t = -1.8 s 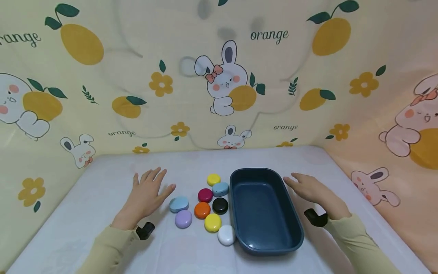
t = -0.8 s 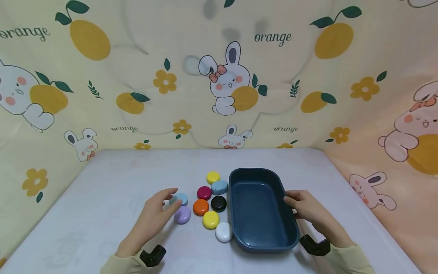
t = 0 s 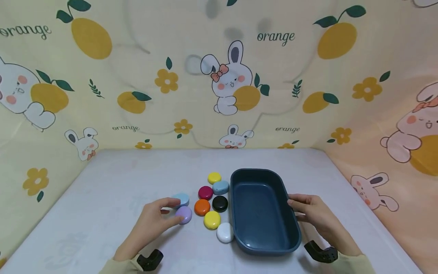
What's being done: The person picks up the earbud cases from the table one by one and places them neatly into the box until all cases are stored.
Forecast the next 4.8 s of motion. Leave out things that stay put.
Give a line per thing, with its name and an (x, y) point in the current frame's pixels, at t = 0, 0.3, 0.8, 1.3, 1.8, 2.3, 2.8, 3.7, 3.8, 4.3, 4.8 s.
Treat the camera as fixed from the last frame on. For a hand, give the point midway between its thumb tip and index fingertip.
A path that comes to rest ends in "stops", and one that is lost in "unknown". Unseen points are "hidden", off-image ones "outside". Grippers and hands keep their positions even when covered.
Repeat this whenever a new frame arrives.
purple round earbud case: (184, 215) (184, 215) (182, 215) (182, 215) (182, 215) (184, 216) (187, 214) (220, 189) (223, 187) (236, 182) (241, 182)
left hand: (188, 209) (189, 211) (189, 212) (189, 214) (189, 214) (191, 214) (194, 213) (225, 189) (229, 187) (241, 182) (246, 181)

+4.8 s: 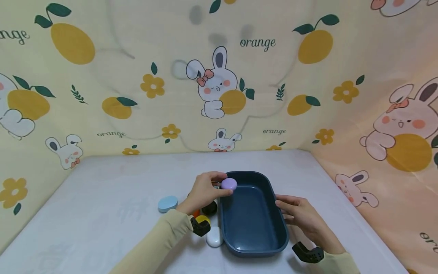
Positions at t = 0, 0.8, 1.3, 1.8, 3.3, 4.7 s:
purple round earbud case: (229, 184) (229, 194) stops
left hand: (234, 183) (225, 178) (188, 191) (168, 197) (171, 202) (171, 203)

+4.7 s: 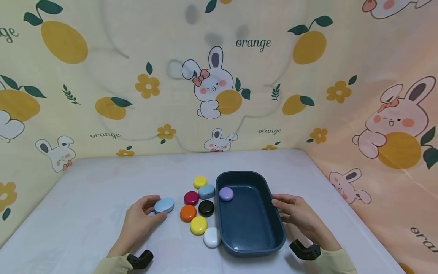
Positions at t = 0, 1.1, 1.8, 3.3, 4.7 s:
light blue oval earbud case: (164, 205) (194, 192) (228, 190) (231, 206) (231, 206)
left hand: (168, 204) (198, 193) (231, 189) (234, 186) (184, 197)

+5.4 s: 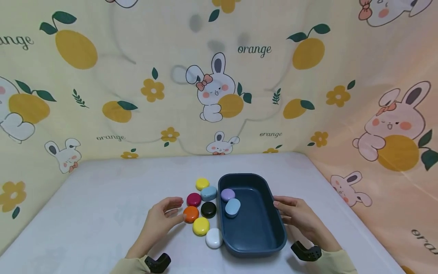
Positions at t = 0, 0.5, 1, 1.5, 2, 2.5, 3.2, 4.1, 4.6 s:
orange round earbud case: (191, 214) (191, 214) (191, 214) (191, 214) (192, 214) (191, 215) (188, 214) (182, 206) (183, 207)
left hand: (189, 207) (191, 209) (193, 211) (195, 212) (197, 214) (196, 215) (194, 212) (188, 204) (188, 204)

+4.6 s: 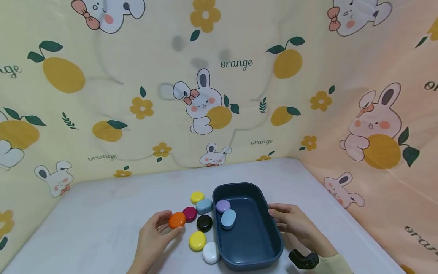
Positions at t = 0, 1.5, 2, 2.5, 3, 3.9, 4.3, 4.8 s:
orange round earbud case: (177, 221) (219, 207) (236, 211) (245, 227) stops
left hand: (181, 218) (222, 206) (240, 209) (232, 202) (203, 215) (197, 224) stops

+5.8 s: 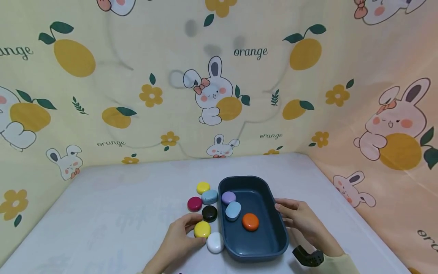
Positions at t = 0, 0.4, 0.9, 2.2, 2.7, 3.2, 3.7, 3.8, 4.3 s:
yellow round earbud case: (202, 230) (202, 230) (195, 215) (233, 229) stops
left hand: (210, 228) (210, 227) (202, 214) (236, 203) (207, 210) (217, 230) (219, 233) stops

